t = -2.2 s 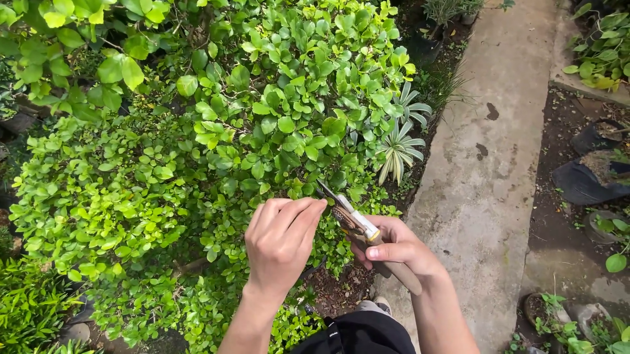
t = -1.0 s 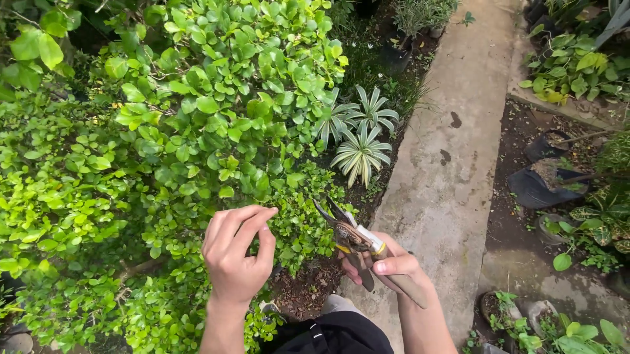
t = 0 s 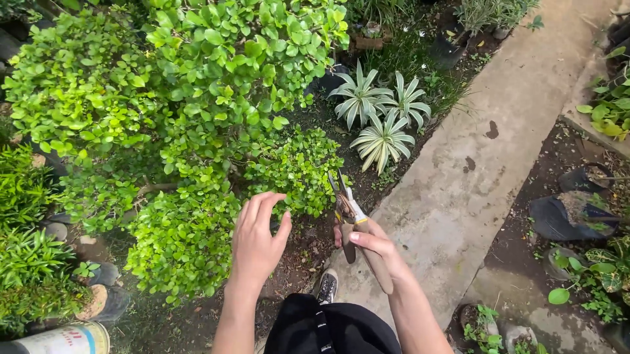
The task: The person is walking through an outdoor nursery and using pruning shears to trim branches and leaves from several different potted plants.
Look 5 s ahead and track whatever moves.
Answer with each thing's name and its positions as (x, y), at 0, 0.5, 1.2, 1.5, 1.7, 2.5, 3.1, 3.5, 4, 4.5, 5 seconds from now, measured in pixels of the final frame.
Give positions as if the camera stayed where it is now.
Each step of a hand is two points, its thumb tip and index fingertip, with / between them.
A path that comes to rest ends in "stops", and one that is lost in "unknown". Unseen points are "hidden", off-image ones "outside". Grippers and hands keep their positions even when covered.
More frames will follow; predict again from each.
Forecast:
pruning shears with brown handles: (352, 216) (362, 264) (384, 227) (418, 195) (421, 178) (413, 106) (427, 74) (422, 66) (394, 106) (390, 111) (406, 89)
left hand: (288, 214)/(283, 197) (280, 248)/(278, 228) (310, 235)/(295, 214) (351, 218)/(330, 200) (366, 204)/(341, 184) (384, 108)/(342, 76) (394, 88)/(359, 80) (382, 77)/(356, 69) (344, 132)/(327, 125) (345, 173)/(335, 170) (388, 152)/(380, 148)
right hand: (350, 236)/(339, 227) (351, 282)/(344, 268) (385, 249)/(374, 243) (421, 210)/(410, 210) (424, 193)/(407, 190) (417, 122)/(401, 120) (439, 85)/(419, 90) (435, 77)/(416, 85) (404, 119)/(397, 117) (400, 115)/(385, 124) (419, 95)/(409, 100)

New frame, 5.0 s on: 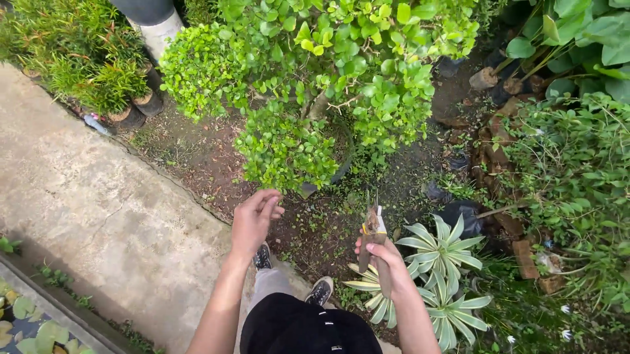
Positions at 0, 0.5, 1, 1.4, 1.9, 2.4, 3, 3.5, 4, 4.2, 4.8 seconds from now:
pruning shears with brown handles: (374, 231) (448, 187) (392, 161) (356, 142) (352, 107) (349, 101) (373, 177) (406, 203) (406, 207) (407, 198) (422, 159)
left hand: (276, 204)/(281, 194) (301, 112)/(306, 101) (322, 71)/(320, 46) (306, 78)/(314, 72) (305, 79)/(314, 74) (299, 80)/(309, 73) (292, 112)/(301, 109) (350, 144)/(355, 137) (374, 172)/(371, 153) (380, 164)/(383, 141) (386, 108)/(404, 77)
right hand: (367, 247)/(364, 240) (425, 212)/(461, 179) (379, 190)/(415, 157) (349, 165)/(354, 136) (350, 127)/(342, 120) (350, 123)/(349, 115) (370, 200)/(361, 185) (396, 225)/(393, 201) (397, 229)/(396, 205) (398, 221)/(396, 198) (407, 178)/(407, 163)

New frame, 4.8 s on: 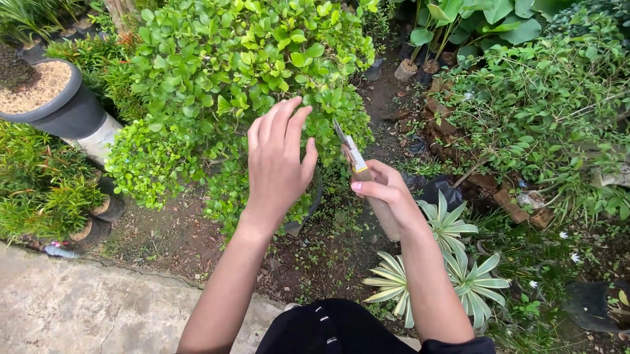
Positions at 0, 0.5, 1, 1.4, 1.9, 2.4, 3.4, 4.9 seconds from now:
pruning shears with brown handles: (358, 166) (343, 158) (361, 129) (348, 116) (342, 104) (321, 98) (314, 99) (315, 199)
left hand: (308, 139)/(310, 110) (309, 92)/(317, 66) (305, 79)/(303, 60) (292, 64)/(297, 61) (300, 58)/(300, 61) (292, 53)/(292, 53) (300, 52)/(298, 58) (248, 205)/(250, 189)
right hand: (352, 187)/(350, 174) (338, 180)/(338, 165) (351, 150)/(357, 132) (340, 142)/(363, 116) (342, 129)/(365, 97) (320, 122)/(341, 93) (321, 122)/(326, 106) (315, 227)/(301, 202)

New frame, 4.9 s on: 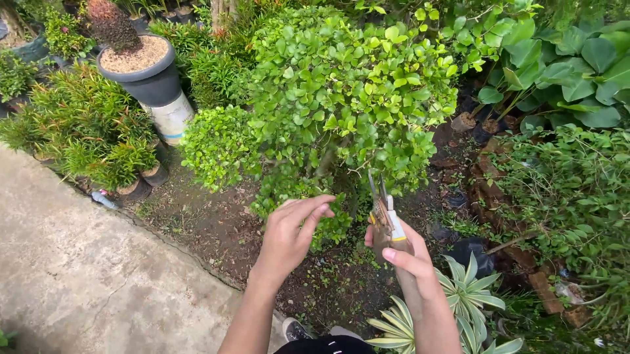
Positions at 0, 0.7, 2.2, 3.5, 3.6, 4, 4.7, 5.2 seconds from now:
pruning shears with brown handles: (388, 226) (313, 223) (257, 134) (262, 148) (261, 141) (267, 131) (274, 127) (269, 119)
left hand: (324, 213)/(331, 199) (319, 237)/(314, 211) (243, 138)/(255, 109) (265, 86)/(264, 76) (265, 85)/(263, 75) (265, 88)/(265, 85) (266, 93)/(263, 92) (263, 96)/(259, 95)
right hand: (384, 253)/(370, 225) (307, 245)/(308, 218) (244, 159)/(254, 151) (244, 164)/(249, 162) (243, 156)/(247, 154) (245, 144)/(258, 151) (254, 152)/(257, 162) (251, 143)/(253, 145)

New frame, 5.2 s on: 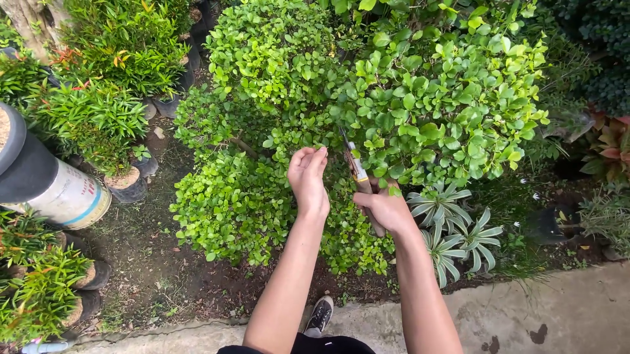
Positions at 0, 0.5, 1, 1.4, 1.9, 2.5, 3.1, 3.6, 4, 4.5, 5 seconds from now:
pruning shears with brown handles: (358, 173) (357, 217) (438, 209) (437, 239) (407, 254) (392, 255) (419, 216) (413, 200) (412, 199) (389, 236) (305, 256)
left hand: (326, 149)/(315, 149) (309, 148)/(311, 136) (401, 141)/(418, 123) (383, 146)/(391, 139) (332, 194)/(338, 187) (377, 192)/(378, 190) (375, 199)/(378, 197) (387, 206)/(388, 203) (385, 210)/(387, 206) (341, 244)/(332, 229) (330, 277)/(310, 240)
right hand: (356, 209)/(358, 210) (352, 249)/(348, 240) (415, 251)/(394, 223) (422, 281)/(398, 254) (395, 297)/(374, 272) (373, 292)/(361, 269) (425, 243)/(421, 238) (428, 224)/(420, 221) (429, 218)/(427, 219) (395, 266)/(376, 254) (296, 287)/(290, 246)

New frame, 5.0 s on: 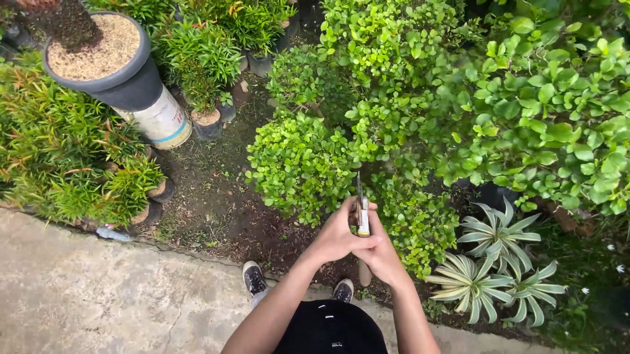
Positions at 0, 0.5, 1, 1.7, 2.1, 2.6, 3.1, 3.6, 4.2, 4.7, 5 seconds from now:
pruning shears with brown handles: (362, 220) (316, 207) (324, 207) (260, 195) (250, 189) (261, 164) (299, 126) (301, 75) (303, 36) (315, 37) (320, 45)
left hand: (383, 245)/(371, 208) (327, 226)/(316, 189) (327, 225)/(321, 197) (237, 214)/(253, 175) (175, 163)/(201, 148) (158, 120)/(172, 108) (250, 66)/(259, 61) (308, 15)/(314, 18) (324, 23)/(329, 23) (325, 23)/(329, 24) (325, 23)/(329, 29)
right hand: (344, 246)/(348, 208) (291, 237)/(303, 206) (305, 230)/(309, 210) (242, 222)/(248, 205) (224, 198)/(230, 190) (233, 174)/(243, 162) (268, 137)/(281, 122) (278, 74)/(292, 80) (289, 38)/(286, 48) (298, 41)/(298, 49) (304, 49)/(306, 60)

